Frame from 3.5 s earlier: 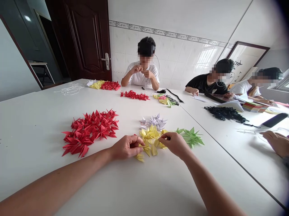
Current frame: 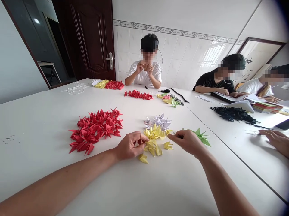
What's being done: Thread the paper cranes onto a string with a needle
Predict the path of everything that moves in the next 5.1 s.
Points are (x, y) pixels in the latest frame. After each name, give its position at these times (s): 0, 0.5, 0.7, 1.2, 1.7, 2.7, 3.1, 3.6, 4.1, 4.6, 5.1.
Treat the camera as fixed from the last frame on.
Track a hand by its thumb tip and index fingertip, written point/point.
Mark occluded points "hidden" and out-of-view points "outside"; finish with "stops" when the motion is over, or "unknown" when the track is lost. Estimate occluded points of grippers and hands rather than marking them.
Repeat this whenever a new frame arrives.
black thread snips: (179, 136) (174, 138) (167, 143) (167, 140) (161, 143) (158, 144) (158, 144) (168, 138) (171, 134) (167, 136) (165, 141)
yellow paper crane: (168, 146) (163, 140) (152, 141) (152, 135) (149, 138) (148, 140) (148, 140) (149, 136) hidden hidden hidden
yellow paper crane: hidden hidden hidden hidden hidden hidden hidden hidden hidden (158, 135) (152, 137)
left hand: (144, 145)/(148, 143) (145, 145)/(149, 142) (149, 147)/(150, 136) (143, 140)/(144, 142) (143, 141)/(144, 142) (143, 141)/(144, 143) (144, 142)/(145, 143) (143, 140)/(144, 141) (141, 141)/(145, 143) (141, 141)/(146, 143) (148, 144)/(151, 136)
right hand: (168, 136)/(178, 144) (166, 138)/(173, 145) (157, 141)/(160, 147) (156, 140)/(157, 137) (154, 144)/(152, 143) (152, 143)/(149, 144) (152, 144)/(149, 146) (160, 134)/(158, 139) (166, 133)/(165, 135) (163, 137)/(161, 132) (155, 139)/(155, 139)

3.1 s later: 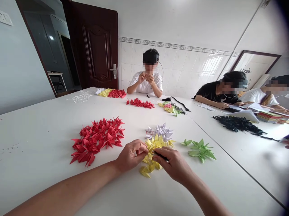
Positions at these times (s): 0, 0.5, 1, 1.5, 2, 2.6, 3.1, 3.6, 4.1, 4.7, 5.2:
black thread snips: (161, 156) (171, 150) (174, 145) (169, 147) (168, 153) (163, 155) (160, 155) (159, 156) (160, 155) (173, 145) (167, 150)
yellow paper crane: hidden hidden hidden (160, 145) (154, 149) (150, 149) (150, 150) (150, 151) (149, 151) (148, 142) hidden
left hand: (146, 153)/(147, 154) (146, 151)/(146, 152) (143, 152)/(147, 154) (144, 152)/(148, 154) (151, 156)/(153, 147) (146, 149)/(147, 146) (148, 152)/(148, 150) (148, 152)/(149, 150) (148, 152)/(148, 151) (144, 149)/(146, 146) (142, 151)/(149, 152)
right hand: (155, 155)/(152, 158) (163, 146)/(161, 150) (169, 144)/(168, 145) (166, 148)/(164, 143) (158, 150)/(157, 151) (155, 156)/(154, 151) (155, 156)/(152, 156) (155, 155)/(152, 157) (155, 155)/(151, 157) (166, 144)/(165, 139) (162, 149)/(160, 147)

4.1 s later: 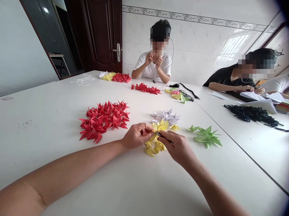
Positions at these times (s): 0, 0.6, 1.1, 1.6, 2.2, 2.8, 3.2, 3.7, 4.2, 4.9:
black thread snips: (165, 137) (180, 128) (172, 133) (181, 130) (182, 129) (180, 130) (170, 136) (171, 132) (167, 135) (164, 137)
yellow paper crane: (154, 133) (153, 125) hidden hidden hidden hidden hidden hidden hidden hidden
yellow paper crane: hidden hidden hidden (167, 126) (172, 131) (169, 133) (159, 130) (158, 130) (155, 130) (155, 134)
left hand: (153, 134)/(153, 133) (149, 130)/(151, 128) (147, 133)/(153, 134) (149, 133)/(154, 133) (149, 133)/(153, 133) (149, 132)/(152, 133) (153, 135)/(158, 126) (153, 131)/(154, 127) (154, 132)/(154, 128) (152, 135)/(157, 131)
right hand: (160, 136)/(156, 138) (172, 127)/(171, 123) (167, 132)/(165, 130) (173, 126)/(172, 130) (177, 128)/(176, 133) (175, 128)/(174, 132) (163, 133)/(160, 134) (163, 132)/(163, 128) (162, 134)/(158, 135) (161, 138)/(156, 138)

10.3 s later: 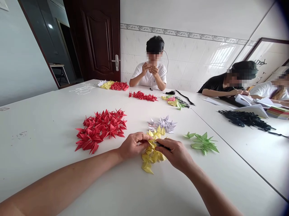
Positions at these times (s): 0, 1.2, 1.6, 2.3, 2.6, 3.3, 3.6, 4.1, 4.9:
black thread snips: (163, 146) (163, 147) (162, 146) (184, 134) (173, 139) (178, 139) (177, 145) (171, 140) (176, 135)
red paper crane: hidden hidden hidden (145, 141) (145, 141) (142, 137) (139, 132) (142, 131) (138, 128)
yellow paper crane: (152, 143) (152, 143) (152, 143) (150, 135) hidden hidden hidden hidden hidden
left hand: (149, 144)/(155, 141) (149, 145)/(154, 141) (150, 145)/(154, 140) (147, 136)/(148, 132) (144, 135)/(147, 132) (143, 140)/(146, 128) (140, 133)/(138, 124) (142, 133)/(140, 125) (150, 151)/(150, 130)
right hand: (158, 147)/(153, 146) (158, 147)/(155, 148) (158, 146)/(154, 147) (174, 132)/(174, 134) (165, 137)/(168, 146) (171, 133)/(167, 138) (173, 130)/(168, 134) (162, 138)/(162, 135) (170, 132)/(168, 131)

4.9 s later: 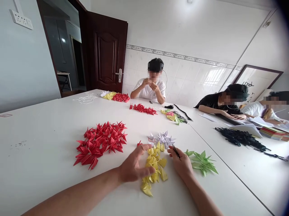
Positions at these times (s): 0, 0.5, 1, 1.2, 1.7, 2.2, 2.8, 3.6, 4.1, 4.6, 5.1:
black thread snips: (176, 152) (170, 145) (176, 144) (175, 144) (172, 144) (173, 144) (172, 144) (176, 146) (177, 143) (172, 147) (174, 148)
red paper crane: (139, 144) (139, 144) (139, 144) (139, 144) (138, 139) (143, 137) hidden hidden hidden hidden hidden
left hand: (152, 169)/(151, 146) (159, 154)/(153, 132) (149, 139)/(151, 136) (138, 134)/(139, 129) (138, 141)/(141, 130) (142, 141)/(142, 127) (141, 140)/(145, 135) (146, 145)/(151, 142) (141, 144)/(146, 137) (143, 146)/(148, 139) (144, 146)/(149, 143)
right hand: (170, 148)/(168, 147) (166, 142)/(162, 139) (170, 140)/(166, 143) (168, 141)/(167, 145) (166, 142)/(166, 147) (170, 141)/(166, 147) (169, 142)/(164, 149) (170, 142)/(171, 150) (170, 140)/(169, 140) (164, 145)/(167, 152) (165, 147)/(167, 151)

